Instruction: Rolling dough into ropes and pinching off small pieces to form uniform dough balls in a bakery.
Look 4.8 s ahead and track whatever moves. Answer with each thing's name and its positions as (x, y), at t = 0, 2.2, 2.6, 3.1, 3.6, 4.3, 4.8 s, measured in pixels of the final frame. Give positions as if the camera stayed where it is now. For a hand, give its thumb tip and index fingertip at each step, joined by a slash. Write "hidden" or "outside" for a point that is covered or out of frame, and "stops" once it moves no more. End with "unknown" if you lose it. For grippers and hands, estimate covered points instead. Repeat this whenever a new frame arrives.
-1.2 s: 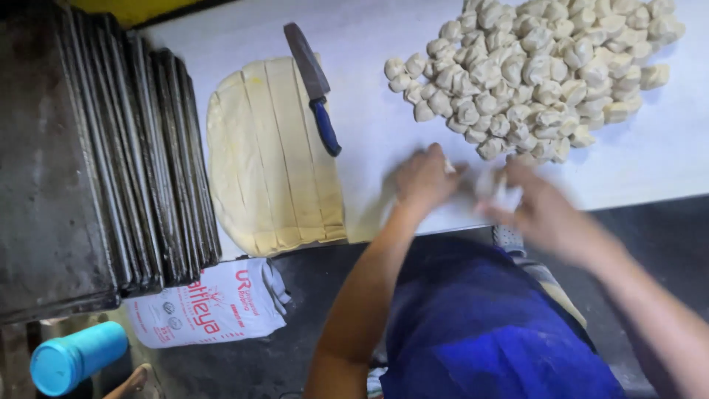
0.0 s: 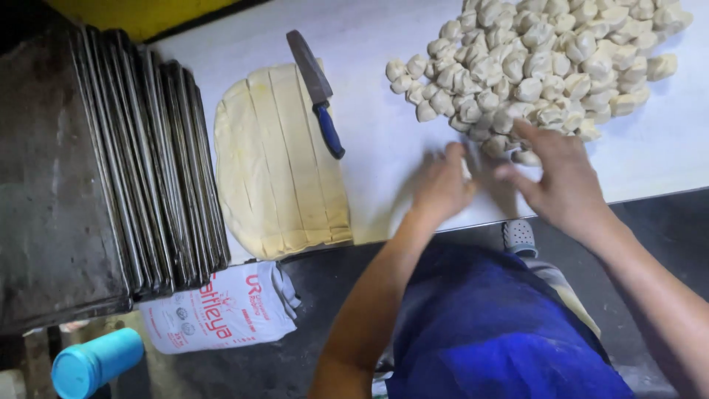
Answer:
blue-handled knife: (318, 98) (318, 98) (318, 98) (358, 98) (382, 156) (373, 151) (308, 122)
left hand: (470, 179)/(457, 154) (425, 175)/(420, 185) (417, 187)/(414, 188) (333, 226)/(338, 217) (280, 204)/(282, 202) (287, 201)/(285, 195) (293, 243)/(282, 224)
right hand: (487, 179)/(501, 147) (489, 146)/(466, 140) (343, 160)/(338, 138) (335, 139)/(343, 120) (360, 172)/(372, 174) (349, 165)/(360, 157) (272, 130)/(275, 94)

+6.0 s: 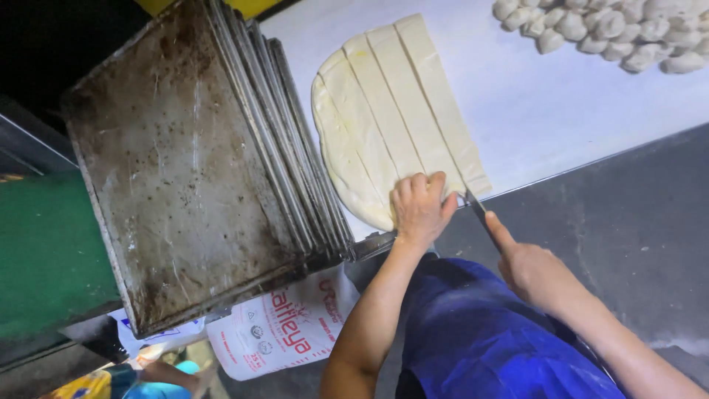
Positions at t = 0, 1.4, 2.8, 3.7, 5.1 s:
blue-handled knife: (490, 224) (423, 154) (362, 85) (456, 210) (431, 267)
left hand: (453, 197)/(440, 181) (419, 220)/(407, 199) (389, 221)/(379, 218) (402, 227)/(387, 211) (375, 236)/(371, 223)
right hand: (509, 267)/(493, 221) (418, 158)/(408, 126) (357, 96)/(346, 66) (458, 242)/(444, 184) (438, 295)/(413, 248)

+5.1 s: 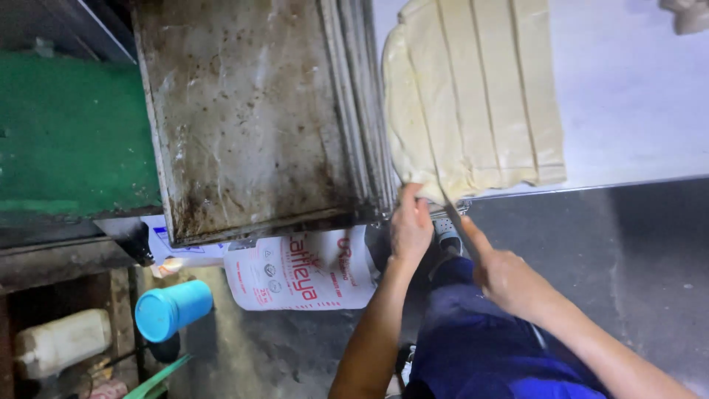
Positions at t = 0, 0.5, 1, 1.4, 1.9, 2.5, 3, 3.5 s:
blue-handled knife: (474, 246) (397, 110) stops
long dough strip: (541, 78) (541, 78) (541, 89) (534, 94) (618, 168) outside outside outside
left hand: (421, 201)/(420, 186) (515, 232)/(509, 233) (499, 13)/outside outside outside (650, 127)/(616, 106) (650, 38)/(639, 6) (626, 123)/(606, 104)
right hand: (480, 276)/(463, 221) (479, 57)/(466, 54) (530, 7)/outside (589, 103)/(595, 90) (593, 123)/(623, 91) outside (659, 73)/(650, 54) (650, 125)/(654, 99)

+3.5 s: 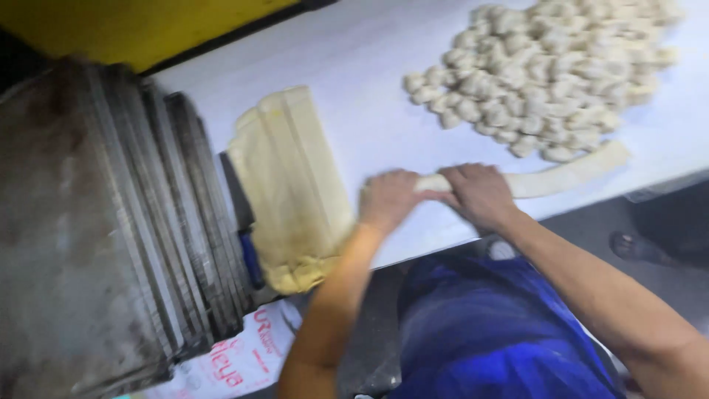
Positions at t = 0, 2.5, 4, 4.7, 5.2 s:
long dough strip: (504, 185) (401, 220) (405, 220) (378, 224) (371, 217)
small dough ball: hidden hidden hidden (465, 188) (414, 114)
left hand: (426, 195)/(411, 180) (477, 189)/(459, 170) (494, 168)/(488, 174) (464, 199)/(454, 183) (476, 178)/(441, 162)

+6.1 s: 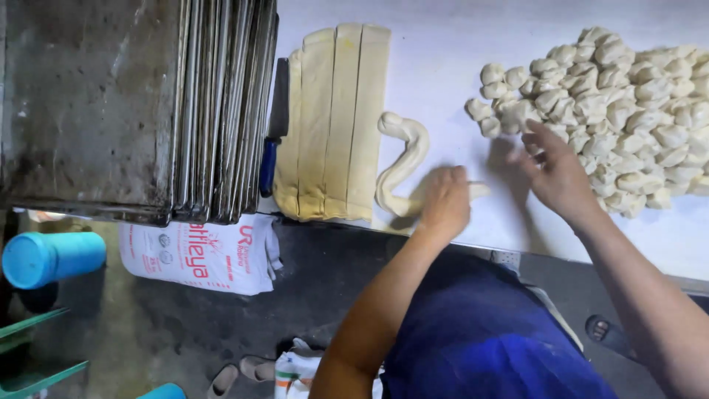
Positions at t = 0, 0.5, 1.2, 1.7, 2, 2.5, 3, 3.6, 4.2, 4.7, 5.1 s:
long dough strip: (388, 181) (388, 176) (387, 177) (410, 166) (414, 173) (432, 205) (430, 205) (419, 192) (418, 189) (415, 185) (414, 181)
small dough ball: (516, 114) (506, 41) stops
small dough ball: hidden hidden hidden hidden hidden hidden hidden hidden (515, 161) (507, 143) (507, 143)
left hand: (474, 211)/(466, 170) (485, 189)/(479, 186) (452, 203)/(450, 191) (442, 192)/(417, 158) (417, 171)/(406, 176) (515, 212)/(508, 195) (519, 206)/(515, 206) (484, 212)/(483, 188) (502, 211)/(490, 186) (497, 201)/(492, 197) (467, 202)/(459, 185)
right hand: (504, 166)/(512, 140) (486, 172)/(488, 181) (454, 173)/(458, 186) (466, 202)/(473, 164) (453, 222)/(446, 209) (529, 213)/(532, 194) (524, 189)/(530, 205) (494, 186)/(492, 190) (512, 189)/(523, 162) (502, 186)/(500, 196) (519, 163)/(519, 154)

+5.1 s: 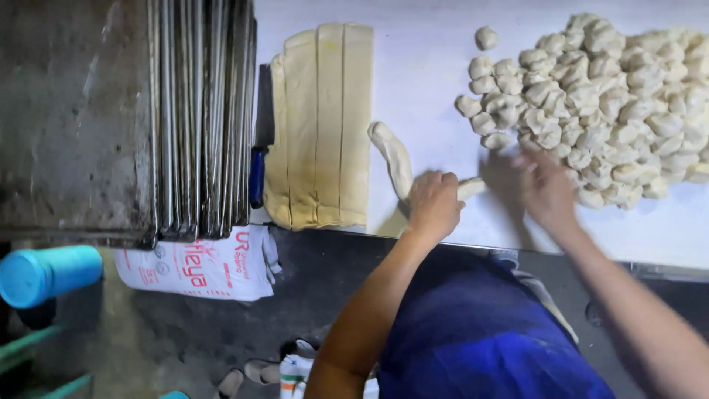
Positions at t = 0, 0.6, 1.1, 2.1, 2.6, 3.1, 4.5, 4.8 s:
long dough strip: (405, 186) (401, 178) (408, 183) (453, 197) (449, 198) (442, 197) (433, 197) (436, 201)
left hand: (461, 203)/(452, 186) (471, 182)/(462, 174) (390, 165)/(398, 151) (517, 201)/(514, 190) (515, 205)/(512, 166) (510, 198)/(504, 190) (465, 199)/(461, 187) (489, 191)/(483, 194)
right hand: (509, 161)/(508, 151) (479, 289)/(473, 289) (442, 214)/(437, 193) (522, 182)/(524, 197) (524, 197)/(525, 172) (509, 171)/(510, 183) (498, 171)/(498, 171) (487, 175)/(494, 192)

